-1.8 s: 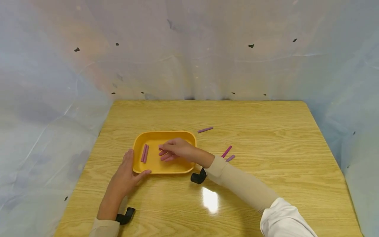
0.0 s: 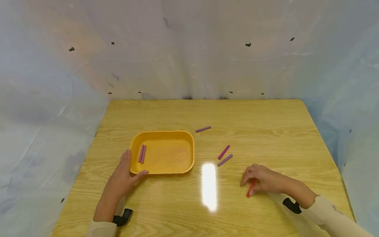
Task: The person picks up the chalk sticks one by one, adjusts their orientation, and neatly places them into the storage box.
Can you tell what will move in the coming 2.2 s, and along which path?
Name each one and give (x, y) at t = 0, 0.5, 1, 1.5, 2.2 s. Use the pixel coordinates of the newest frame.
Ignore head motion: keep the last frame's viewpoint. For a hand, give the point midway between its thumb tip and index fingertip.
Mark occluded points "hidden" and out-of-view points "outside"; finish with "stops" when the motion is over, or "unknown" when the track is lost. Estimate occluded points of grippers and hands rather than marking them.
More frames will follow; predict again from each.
red chalk stick: (251, 188) (253, 190) (255, 192) (252, 182) (247, 172)
right hand: (245, 191) (250, 194) (253, 195) (252, 184) (244, 171)

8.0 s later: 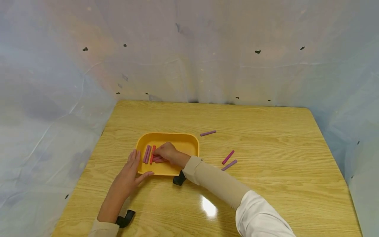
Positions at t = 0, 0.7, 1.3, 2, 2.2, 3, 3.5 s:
right hand: (149, 154) (149, 154) (149, 154) (149, 154) (148, 153) (156, 153) (175, 148)

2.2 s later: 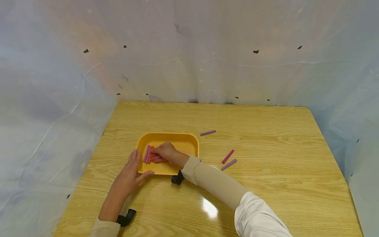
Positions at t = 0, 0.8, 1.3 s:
right hand: (148, 153) (157, 153) (175, 147)

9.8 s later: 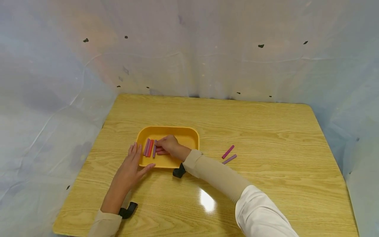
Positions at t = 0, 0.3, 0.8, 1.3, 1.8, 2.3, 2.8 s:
right hand: (152, 144) (151, 144) (151, 145) (151, 145) (151, 145) (151, 144) (165, 140)

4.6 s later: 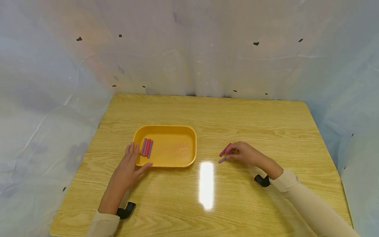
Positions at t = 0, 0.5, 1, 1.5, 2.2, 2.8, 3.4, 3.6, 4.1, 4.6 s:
purple chalk stick: (225, 159) (225, 159) (224, 160) (223, 160) (221, 150) (223, 142) (216, 141) (212, 141) (203, 141) (195, 143)
right hand: (224, 157) (224, 162) (223, 162) (223, 163) (221, 153) (221, 143) (213, 142) (210, 141) (200, 140) (192, 143)

